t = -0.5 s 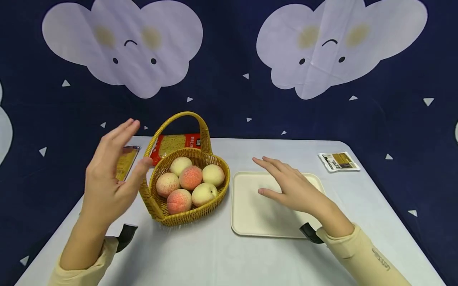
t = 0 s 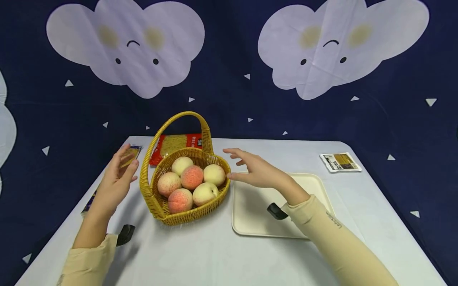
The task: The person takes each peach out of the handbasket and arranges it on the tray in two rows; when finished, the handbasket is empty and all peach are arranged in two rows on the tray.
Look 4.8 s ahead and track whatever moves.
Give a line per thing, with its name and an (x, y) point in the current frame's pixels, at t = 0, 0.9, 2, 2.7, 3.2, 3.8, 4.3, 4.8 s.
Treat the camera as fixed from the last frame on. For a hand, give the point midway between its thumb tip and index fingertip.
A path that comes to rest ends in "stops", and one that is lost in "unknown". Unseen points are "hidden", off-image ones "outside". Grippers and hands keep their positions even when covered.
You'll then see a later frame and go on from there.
pink peach: (192, 177) (192, 177) (192, 177) (191, 173) (195, 165) (214, 156) (240, 161) (251, 174)
left hand: (133, 151) (158, 172) stops
right hand: (226, 163) (196, 162) (189, 175) (188, 170) (192, 163) (214, 153) (240, 159) (251, 171)

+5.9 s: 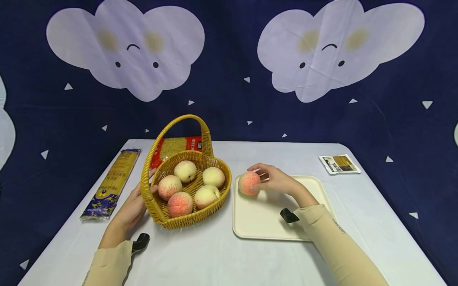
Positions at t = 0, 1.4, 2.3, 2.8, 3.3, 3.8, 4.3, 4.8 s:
right hand: (250, 179) (250, 168) (213, 153) (196, 158) (187, 162) (183, 166) stops

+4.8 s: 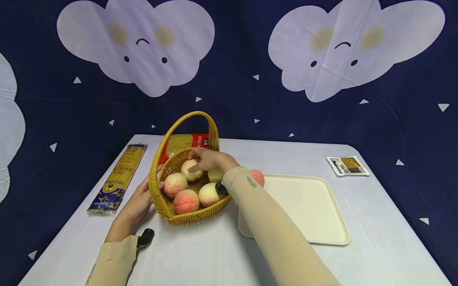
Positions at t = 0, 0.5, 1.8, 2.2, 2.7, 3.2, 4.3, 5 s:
speckled pink and cream peach: (192, 169) (194, 171) (197, 164) (199, 160) (213, 157) (243, 160) (279, 176) (279, 182)
right hand: (189, 166) (191, 164) (194, 160) (197, 157) (213, 155) (244, 158) (282, 174) (282, 181)

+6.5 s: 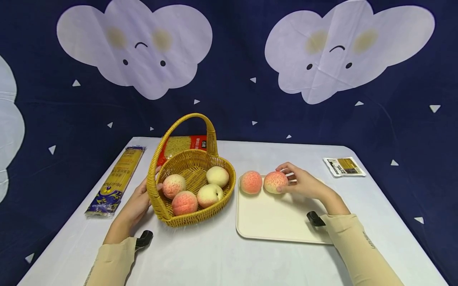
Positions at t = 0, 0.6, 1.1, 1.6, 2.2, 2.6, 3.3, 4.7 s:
large pink and cream peach: (210, 195) (210, 195) (210, 195) (210, 195) (210, 195) (210, 195) (208, 197) (216, 177)
right hand: (278, 180) (276, 161) (246, 159) (218, 169) (205, 182) (202, 185) (199, 194) (211, 176)

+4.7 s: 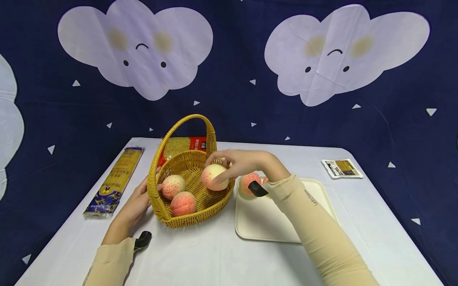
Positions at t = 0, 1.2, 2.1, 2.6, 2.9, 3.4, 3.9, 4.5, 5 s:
large pink and cream peach: (215, 177) (258, 156) (296, 170) (305, 179) (306, 182) (307, 185) stops
right hand: (210, 177) (257, 155) (295, 168) (305, 178) (306, 181) (306, 185) stops

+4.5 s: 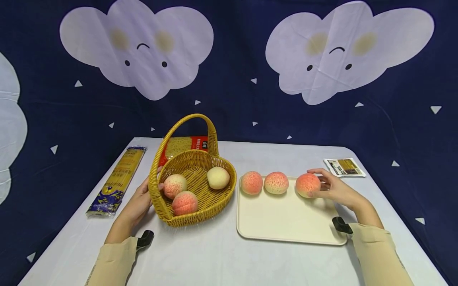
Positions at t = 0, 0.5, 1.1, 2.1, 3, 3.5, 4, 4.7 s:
pale cream peach: (218, 177) (218, 177) (218, 177) (218, 177) (218, 177) (218, 177) (217, 178) (204, 182)
right hand: (309, 183) (310, 183) (310, 183) (312, 178) (242, 156) (217, 164) (207, 169) (201, 172)

